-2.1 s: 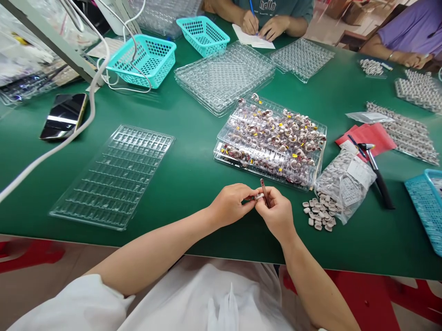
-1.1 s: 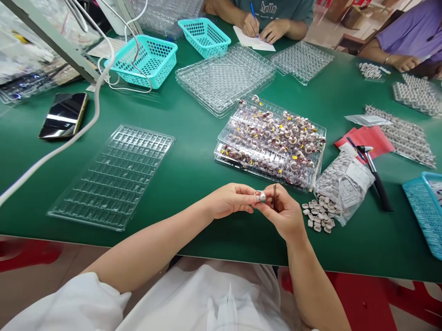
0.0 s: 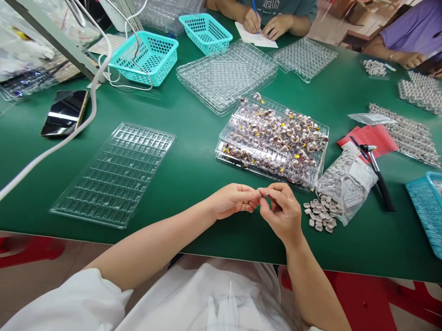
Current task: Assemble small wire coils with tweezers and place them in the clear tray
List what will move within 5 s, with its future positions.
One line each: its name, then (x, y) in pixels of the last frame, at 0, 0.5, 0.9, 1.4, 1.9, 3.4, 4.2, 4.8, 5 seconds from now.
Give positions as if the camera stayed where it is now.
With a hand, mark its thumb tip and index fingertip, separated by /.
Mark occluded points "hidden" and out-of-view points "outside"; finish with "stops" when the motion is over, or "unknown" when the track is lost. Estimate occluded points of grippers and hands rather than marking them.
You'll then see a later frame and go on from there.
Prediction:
metal tweezers: (274, 206) (268, 200) (263, 207) (263, 211) (263, 210) (270, 206) (271, 208) (283, 192) (281, 196)
small white shell with wire coil: (262, 195) (262, 195) hidden hidden hidden (260, 200) (260, 204) (263, 195) (263, 200)
left hand: (262, 194)/(260, 200) (262, 197)/(258, 199) (264, 197)/(259, 202) (263, 197)/(258, 203) (264, 199)/(259, 204) (263, 194)/(261, 208) (264, 198)/(259, 211) (262, 200)/(262, 202) (262, 207)/(261, 209)
right hand: (265, 202)/(261, 192) (265, 203)/(259, 195) (264, 203)/(258, 195) (264, 202)/(257, 197) (264, 204)/(258, 199) (267, 208)/(260, 196) (269, 209)/(260, 201) (269, 202)/(266, 193) (268, 207)/(263, 200)

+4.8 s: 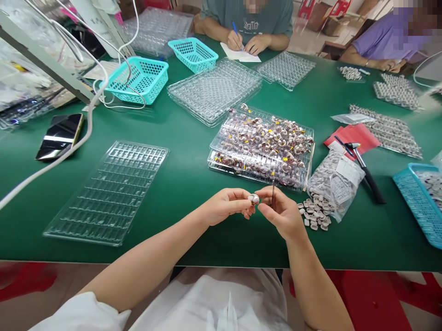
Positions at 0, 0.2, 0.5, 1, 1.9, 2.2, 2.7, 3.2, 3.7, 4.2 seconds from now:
metal tweezers: (273, 194) (270, 198) (265, 201) (264, 203) (264, 206) (263, 206) (276, 191) (219, 255) (285, 213) (270, 189)
small white shell with wire coil: (254, 199) (254, 204) (253, 211) (253, 212) (250, 213) (250, 210) (248, 193) (243, 180) (251, 196) (253, 202)
left hand: (253, 203)/(254, 206) (252, 210)/(253, 213) (254, 218)/(253, 218) (252, 221)/(252, 217) (250, 223)/(250, 218) (251, 219)/(251, 215) (252, 196)/(249, 199) (245, 184)/(244, 184) (250, 203)/(256, 196) (254, 208)/(261, 198)
right hand: (260, 205)/(257, 196) (259, 210)/(254, 204) (253, 214)/(254, 210) (254, 215)/(254, 212) (253, 215)/(251, 215) (254, 210)/(252, 211) (267, 197)/(263, 195) (222, 256)/(220, 250) (273, 212)/(269, 210) (259, 198)/(257, 199)

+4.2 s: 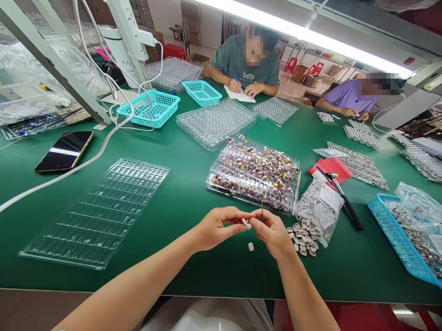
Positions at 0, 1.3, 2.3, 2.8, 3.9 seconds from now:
metal tweezers: (262, 211) (262, 219) (248, 240) stops
small white shell with wire coil: (247, 223) (247, 224) (240, 215) stops
left hand: (248, 229)/(254, 219) (247, 225)/(249, 221) (243, 215)/(242, 214) stops
right hand: (253, 219)/(250, 220) (249, 223)/(248, 223) (248, 228)/(245, 213) stops

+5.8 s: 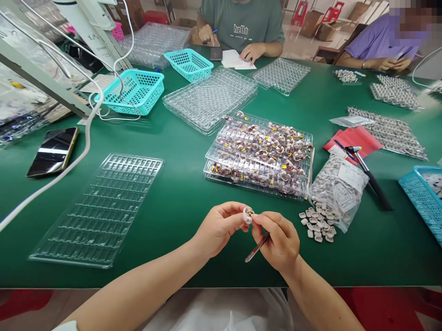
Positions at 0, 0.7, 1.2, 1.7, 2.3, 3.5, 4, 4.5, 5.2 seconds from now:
metal tweezers: (257, 247) (256, 250) (253, 251) (264, 250) (263, 250) (257, 252) (257, 250) (289, 230) (259, 234)
right hand: (255, 223)/(253, 219) (256, 224)/(254, 221) (256, 226)/(252, 223) (258, 223)/(255, 221) (256, 224)/(252, 219) (255, 224)/(251, 217) (253, 223)/(247, 217) (267, 222)/(262, 212) (260, 237)/(259, 233)

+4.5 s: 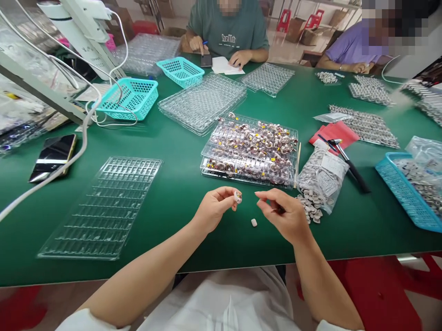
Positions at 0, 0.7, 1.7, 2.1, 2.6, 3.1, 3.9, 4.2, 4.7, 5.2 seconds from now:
metal tweezers: (278, 210) (254, 221) (248, 223) (264, 227) (267, 226) (259, 225) (264, 220) (276, 212) (274, 207) (272, 208)
small white shell with wire coil: (238, 197) (242, 201) (243, 204) (239, 200) (240, 207) (241, 204) (241, 201) (247, 209) stops
small white rectangular cap: (254, 222) hidden hidden (248, 201) (252, 205) (253, 203) (252, 204) (254, 208) (251, 208) hidden
left hand: (241, 198)/(240, 199) (245, 202)/(245, 201) (246, 203)/(250, 205) (241, 200)/(244, 201) (243, 207)/(245, 204) (243, 204)/(245, 202) (244, 200)/(245, 200) (249, 205)/(250, 205) (247, 207)/(250, 207) (246, 208)/(250, 204)
right hand: (259, 205)/(254, 197) (255, 224)/(254, 221) (260, 210)/(253, 204) (254, 208)/(250, 201) (257, 208)/(258, 202) (256, 209)/(254, 204) (255, 209)/(255, 206) (256, 212)/(257, 210) (255, 211)/(254, 208) (253, 212)/(253, 207)

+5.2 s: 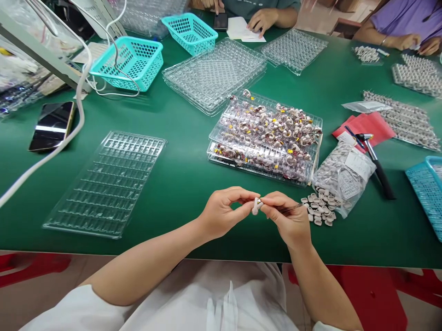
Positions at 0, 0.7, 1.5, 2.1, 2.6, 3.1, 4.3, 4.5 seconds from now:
right hand: (263, 209)/(263, 204) (263, 208)/(262, 203) (263, 209)/(262, 203) (264, 206)/(262, 200) (266, 204)/(261, 198) (263, 204)/(259, 196) (266, 207)/(266, 206) (266, 207)/(267, 207)

